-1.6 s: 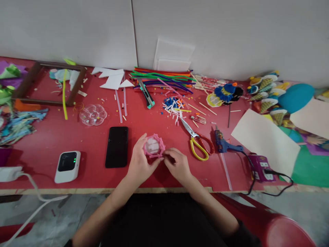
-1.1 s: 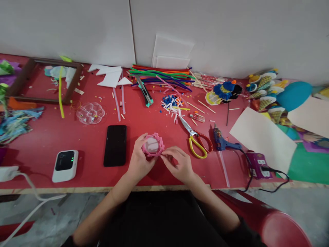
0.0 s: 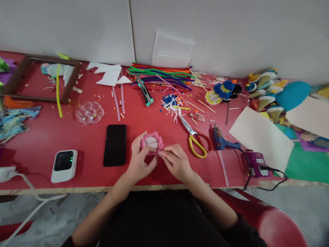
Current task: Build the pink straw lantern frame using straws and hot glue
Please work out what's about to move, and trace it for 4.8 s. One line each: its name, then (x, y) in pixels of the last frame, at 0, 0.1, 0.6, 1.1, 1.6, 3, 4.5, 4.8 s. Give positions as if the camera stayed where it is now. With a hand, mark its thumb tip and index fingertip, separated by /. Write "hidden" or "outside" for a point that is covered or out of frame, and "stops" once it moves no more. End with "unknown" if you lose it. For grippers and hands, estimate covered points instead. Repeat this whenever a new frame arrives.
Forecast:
pink straw lantern frame: (152, 143) (152, 143) (152, 143) (151, 144) (152, 144) (153, 151) (159, 147) (158, 145)
left hand: (154, 155)/(155, 153) (154, 156)/(155, 152) (153, 156)/(154, 153) (153, 156)/(154, 153) (157, 153)/(147, 137) (153, 152)/(148, 137) (160, 159)/(150, 133) (162, 158)/(148, 132)
right hand: (163, 155)/(157, 154) (163, 155)/(156, 154) (162, 154)/(156, 154) (163, 153)/(156, 153) (170, 152)/(166, 142) (166, 154)/(163, 152) (170, 150)/(167, 145) (169, 145)/(166, 144)

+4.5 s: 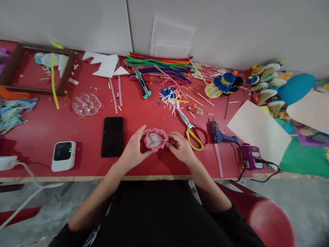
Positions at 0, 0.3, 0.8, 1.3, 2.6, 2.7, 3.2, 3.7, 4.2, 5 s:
left hand: (156, 151)/(146, 126) (159, 150)/(145, 125) (154, 155)/(151, 126) (153, 154)/(153, 128) (154, 152)/(158, 130) (154, 152)/(159, 131) (154, 140)/(159, 132) (154, 138)/(161, 130) (156, 139)/(159, 129) (156, 140)/(160, 130)
right hand: (167, 143)/(163, 138) (166, 138)/(163, 137) (164, 144)/(159, 137) (164, 143)/(157, 137) (166, 143)/(158, 138) (166, 144)/(159, 140) (165, 143)/(159, 143) (166, 143)/(160, 141) (162, 137)/(157, 137) (163, 138)/(158, 140)

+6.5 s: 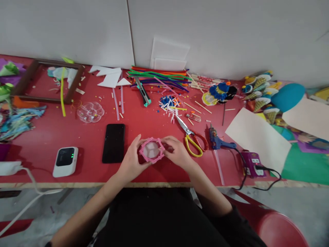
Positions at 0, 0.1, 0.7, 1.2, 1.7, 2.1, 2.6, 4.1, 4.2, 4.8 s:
pink straw lantern frame: (152, 150) (154, 148) (153, 145) (154, 145) (154, 142) (152, 145) (152, 143) (154, 134) (153, 134) (155, 126)
left hand: (154, 161)/(142, 136) (155, 157)/(141, 131) (135, 141)/(144, 135) (148, 138)/(150, 143) (147, 139)/(152, 137) (149, 137)/(150, 137) (149, 139)/(151, 139) (138, 119)/(137, 113) (137, 121)/(136, 114) (158, 146)/(149, 120)
right hand: (159, 150)/(155, 143) (160, 144)/(156, 139) (160, 135)/(152, 137) (159, 136)/(150, 138) (160, 136)/(150, 137) (168, 130)/(163, 122) (157, 144)/(152, 141) (164, 130)/(162, 127) (163, 131)/(162, 128) (165, 129)/(166, 125)

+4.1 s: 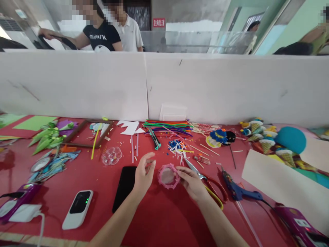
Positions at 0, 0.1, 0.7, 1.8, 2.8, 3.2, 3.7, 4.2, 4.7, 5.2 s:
pink straw lantern frame: (168, 176) (167, 177) (169, 168) (159, 169) (155, 170) (156, 170) (157, 172) (159, 169) stops
scissors with yellow and red handles: (200, 176) (200, 176) (200, 176) (202, 175) (192, 178) (191, 179) (191, 179) (191, 179) (192, 179) (191, 182)
left hand: (154, 161)/(153, 155) (154, 162)/(152, 156) (173, 190)/(163, 162) (163, 179)/(161, 164) (147, 161)/(153, 169) (146, 164)/(147, 165) (149, 167)/(149, 166) (155, 170)/(157, 173) (157, 168)/(153, 171) (155, 170)/(148, 159)
right hand: (178, 172)/(176, 169) (177, 173)/(176, 170) (179, 171)/(180, 167) (215, 196)/(210, 187) (191, 185)/(197, 182) (192, 183)/(198, 181) (195, 182)/(198, 182) (196, 183)/(198, 183) (193, 183)/(198, 184) (187, 190)/(196, 187)

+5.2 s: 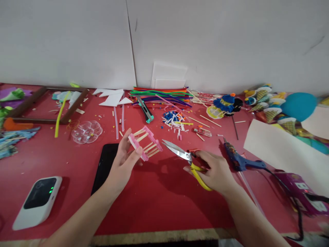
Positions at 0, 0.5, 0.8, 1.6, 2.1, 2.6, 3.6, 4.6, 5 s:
pink straw lantern frame: (145, 143) (146, 146) (147, 146) (146, 147) (147, 147) (147, 148) (150, 162) (152, 154) (146, 150)
left hand: (141, 146)/(133, 133) (138, 146)/(132, 137) (139, 146)/(133, 137) (137, 143)/(137, 136) (139, 142)/(137, 136) (138, 143)/(137, 139) (139, 143)/(146, 158) (139, 143)/(147, 150) (133, 141)/(145, 140)
right hand: (185, 167)/(194, 163) (185, 168)/(190, 161) (186, 166)/(190, 161) (186, 168)/(192, 164) (186, 170)/(192, 166) (189, 163)/(198, 163) (188, 162)/(195, 161) (189, 159)/(197, 161) (185, 162)/(193, 160)

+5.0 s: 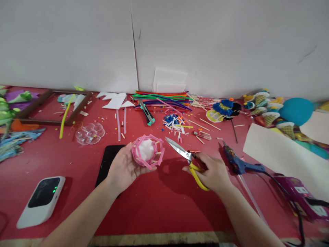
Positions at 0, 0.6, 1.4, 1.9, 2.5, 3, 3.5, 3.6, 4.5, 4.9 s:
pink straw lantern frame: (148, 152) (149, 149) (149, 149) (149, 149) (149, 147) (146, 152) (144, 152) (143, 150) (141, 156) (146, 160)
scissors with yellow and red handles: (189, 156) (188, 161) (186, 164) (187, 164) (186, 163) (189, 158) (189, 156) (188, 156) (183, 161) (185, 163)
left hand: (136, 142)/(147, 142) (138, 144)/(137, 139) (149, 160)/(143, 136) (150, 160)/(144, 137) (149, 157)/(142, 136) (133, 141)/(138, 134) (136, 144)/(142, 139) (133, 146)/(142, 145) (127, 138)/(141, 138) (135, 147)/(142, 134)
right hand: (186, 164)/(193, 162) (186, 167)/(194, 167) (184, 171)/(191, 167) (185, 168)/(195, 170) (185, 168)/(195, 171) (186, 165)/(194, 163) (186, 164)/(192, 161) (185, 163)/(193, 164) (182, 169)/(188, 167) (182, 170)/(190, 169)

